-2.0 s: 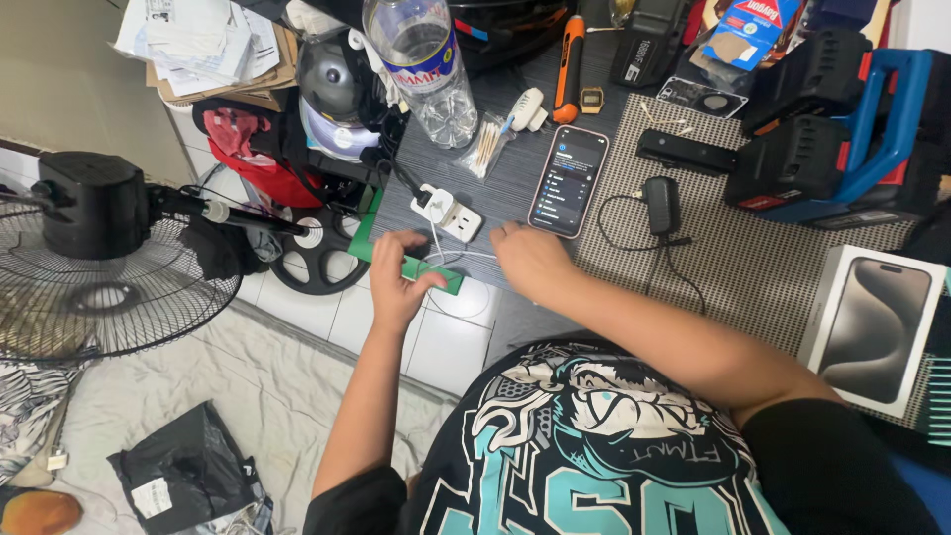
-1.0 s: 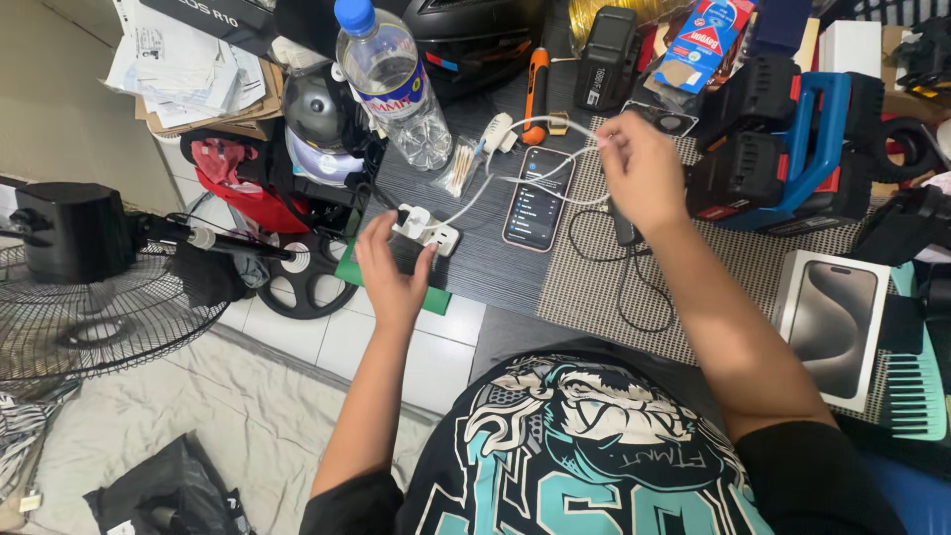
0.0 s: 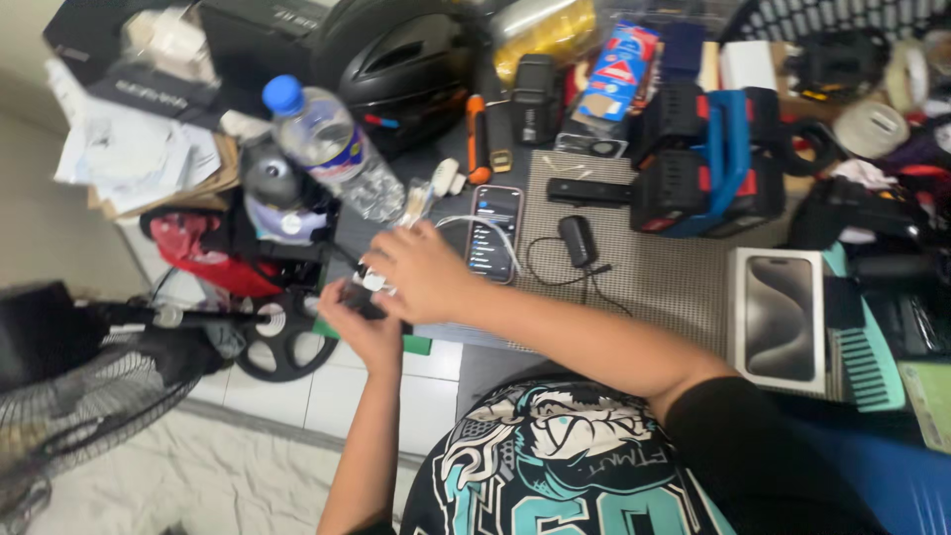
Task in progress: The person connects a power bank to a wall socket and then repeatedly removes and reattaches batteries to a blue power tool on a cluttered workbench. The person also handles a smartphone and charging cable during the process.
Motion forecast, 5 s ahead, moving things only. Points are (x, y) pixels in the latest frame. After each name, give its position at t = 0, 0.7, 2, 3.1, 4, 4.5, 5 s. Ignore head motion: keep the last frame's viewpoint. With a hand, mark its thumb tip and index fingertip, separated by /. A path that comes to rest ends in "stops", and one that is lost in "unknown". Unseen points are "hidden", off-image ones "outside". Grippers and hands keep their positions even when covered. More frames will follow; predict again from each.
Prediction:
white phone charger with cable: (377, 278) (379, 281) (448, 233) (434, 236) stops
black power adapter with cord: (578, 241) (578, 241) (578, 241) (574, 248) (568, 232) (488, 237) (416, 250)
left hand: (394, 292)/(344, 278) (400, 294)/(364, 274) (449, 303)/(439, 285) (577, 257)/(602, 231) (566, 247)/(596, 200) (510, 262)/(504, 203) (437, 269)/(413, 225)
right hand: (382, 302)/(370, 263) (388, 298)/(383, 271) (447, 270)/(437, 263) (604, 304)/(608, 281) (633, 276)/(630, 274) (644, 271)/(634, 264) (615, 281)/(619, 273)

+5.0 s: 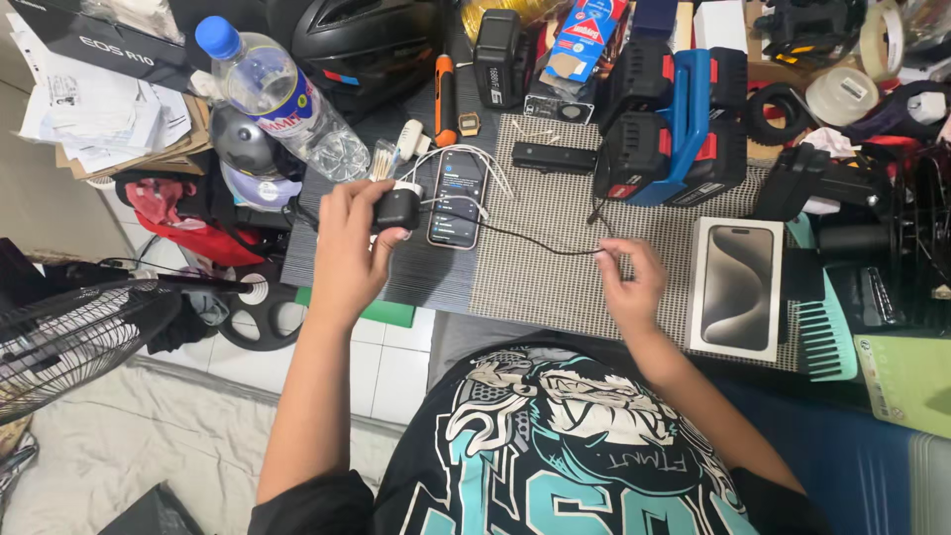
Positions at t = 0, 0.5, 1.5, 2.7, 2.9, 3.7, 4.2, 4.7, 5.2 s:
black power adapter with cord: (394, 210) (375, 238) (389, 246) (413, 254) stops
black battery pack with red label: (632, 156) (632, 156) (632, 156) (641, 173) (639, 178) (655, 159) (613, 280) (630, 317) (624, 314)
left hand: (411, 228)/(387, 181) (377, 257)/(375, 220) (381, 261)/(393, 234) (664, 231)/(698, 152) (659, 233)/(687, 158) (689, 208)/(706, 139) (635, 186)/(682, 206) (572, 259)/(584, 231) (557, 265)/(585, 250)
right hand: (598, 251)/(603, 243) (568, 285)/(570, 279) (561, 288)/(563, 278) (705, 183)/(726, 127) (695, 184)/(713, 126) (703, 182)/(716, 129) (666, 306)/(652, 241) (643, 357)/(651, 280) (629, 352)/(639, 279)

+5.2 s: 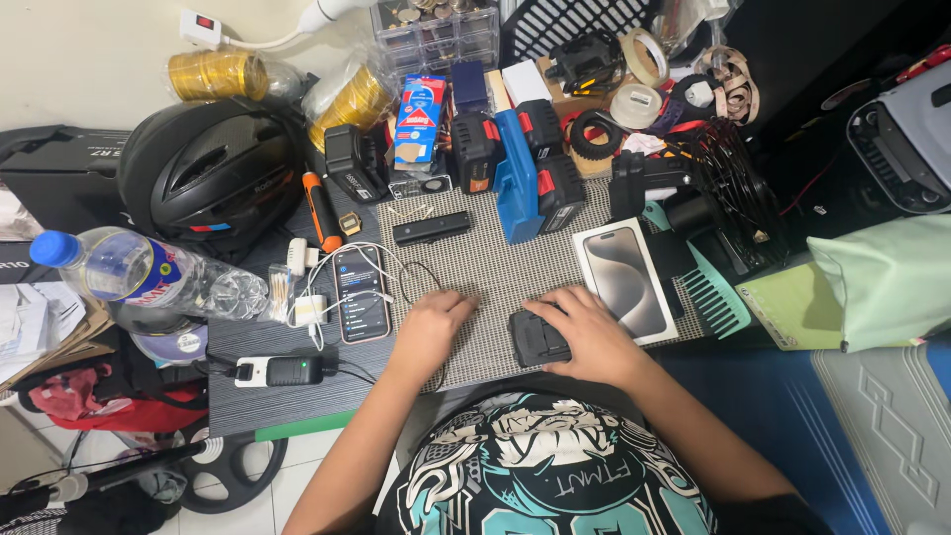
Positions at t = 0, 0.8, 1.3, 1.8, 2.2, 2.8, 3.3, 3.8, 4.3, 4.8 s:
left hand: (457, 319)/(475, 296) (511, 338)/(515, 327) (510, 341)/(515, 332) (517, 344)/(524, 337) (523, 342)/(523, 335) (526, 341)/(521, 336) (529, 341)/(525, 334) (527, 337)/(520, 316) (493, 178)/(475, 141) (508, 175)/(495, 144)
right hand: (546, 370)/(525, 304) (544, 364)/(525, 302) (542, 366)/(524, 303) (540, 365)/(524, 302) (540, 366)/(523, 303) (540, 366)/(523, 303) (539, 366)/(523, 303) (539, 365)/(528, 298) (515, 243)/(529, 175) (515, 250)/(528, 176)

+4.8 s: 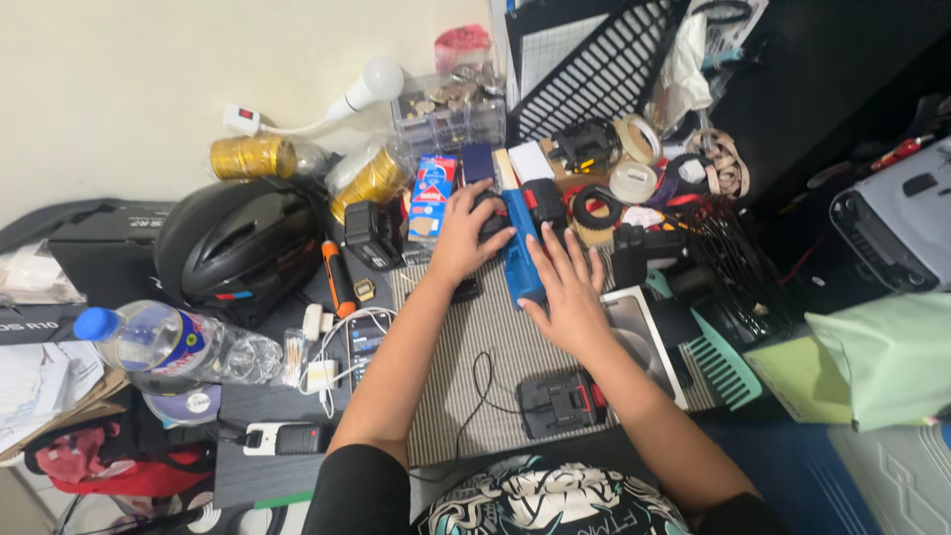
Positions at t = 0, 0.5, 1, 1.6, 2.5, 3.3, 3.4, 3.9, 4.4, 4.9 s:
black battery pack with red label: (560, 403) (560, 403) (560, 403) (560, 403) (560, 403) (560, 403) (560, 403) (541, 406) (541, 408) (547, 416)
black battery pack with orange label: (492, 213) (492, 214) (473, 215) (509, 392) (535, 335) stops
left hand: (513, 234)/(502, 207) (520, 239)/(498, 206) (479, 225)/(460, 165) (473, 290)/(535, 309) (523, 362)/(505, 306) (517, 366)/(504, 315) (518, 372)/(507, 331) (528, 446)/(524, 379) (529, 444)/(511, 396) (533, 422)/(521, 408)
right hand: (520, 304)/(533, 238) (520, 295)/(531, 237) (522, 298)/(539, 233) (542, 413)/(506, 351) (545, 368)/(546, 309) (537, 369)/(537, 306) (539, 374)/(541, 319) (549, 442)/(529, 374) (542, 450)/(529, 379) (532, 450)/(521, 384)

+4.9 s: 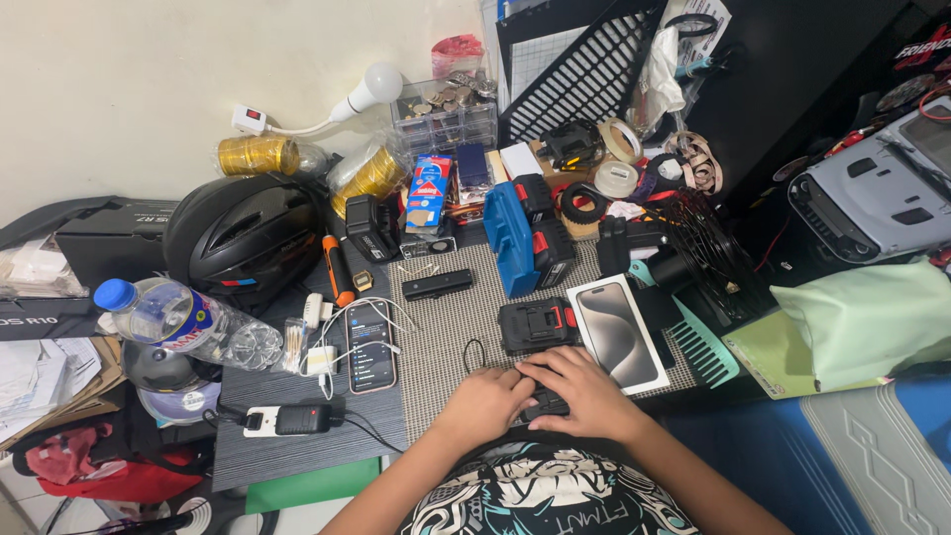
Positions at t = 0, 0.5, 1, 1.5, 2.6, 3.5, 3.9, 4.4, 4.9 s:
black battery pack with red label: (545, 398) (546, 400) (543, 394) (551, 379) (551, 379) (551, 379) (551, 379) (542, 389) (519, 369)
left hand: (532, 404)/(520, 391) (526, 406)/(523, 394) (518, 405)/(513, 396) (494, 339)/(488, 334) (516, 327)/(517, 321) (518, 332)/(521, 323) (520, 326)/(516, 302) (500, 331)/(508, 318) (502, 335)/(535, 314)
right hand: (531, 429)/(520, 365) (532, 430)/(523, 364) (532, 428)/(522, 365) (556, 340)/(554, 307) (543, 344)/(540, 299) (542, 343)/(534, 303) (543, 355)/(545, 307) (556, 420)/(526, 362) (546, 396)/(506, 386)

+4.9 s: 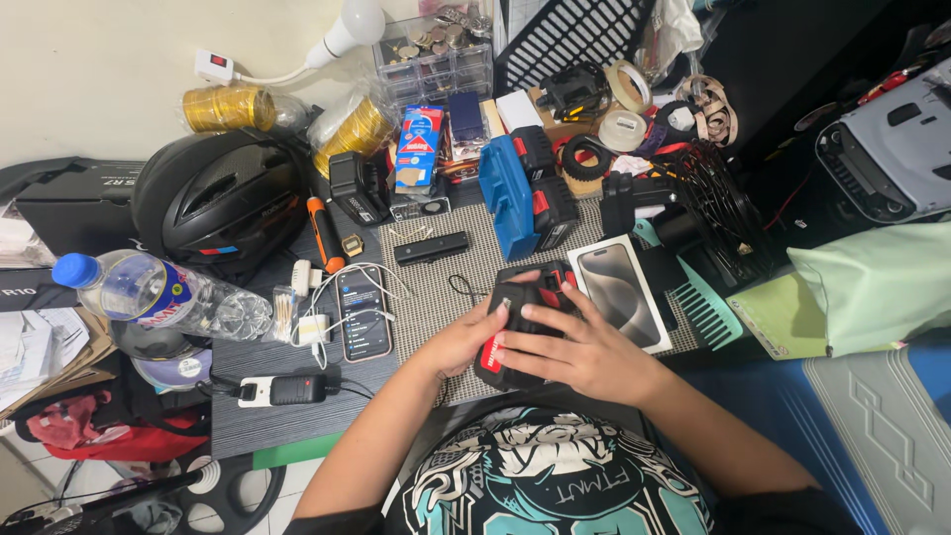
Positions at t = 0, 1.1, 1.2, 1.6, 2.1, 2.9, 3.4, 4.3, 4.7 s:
black battery pack with red label: (516, 339) (490, 244) (471, 214) (491, 205) (495, 209) (500, 220) (498, 227) (485, 226) (480, 226)
black battery pack with red latch: (554, 210) (554, 210) (554, 210) (554, 210) (554, 210) (554, 210) (555, 212) (561, 196) (592, 231)
left hand: (498, 304)/(532, 278) (512, 299)/(489, 226) (497, 270)/(469, 198) (512, 248)/(499, 190) (520, 252)/(508, 200) (516, 260)/(506, 197) (510, 221)/(499, 161) (543, 240)/(526, 172) (582, 301)/(548, 194)
right hand: (544, 364)/(503, 358) (515, 296)/(526, 202) (530, 260)/(555, 172) (543, 244)/(559, 175) (542, 243)/(558, 174) (542, 241)/(558, 174) (552, 200)/(569, 167) (567, 187)/(580, 154) (635, 215)/(619, 197)

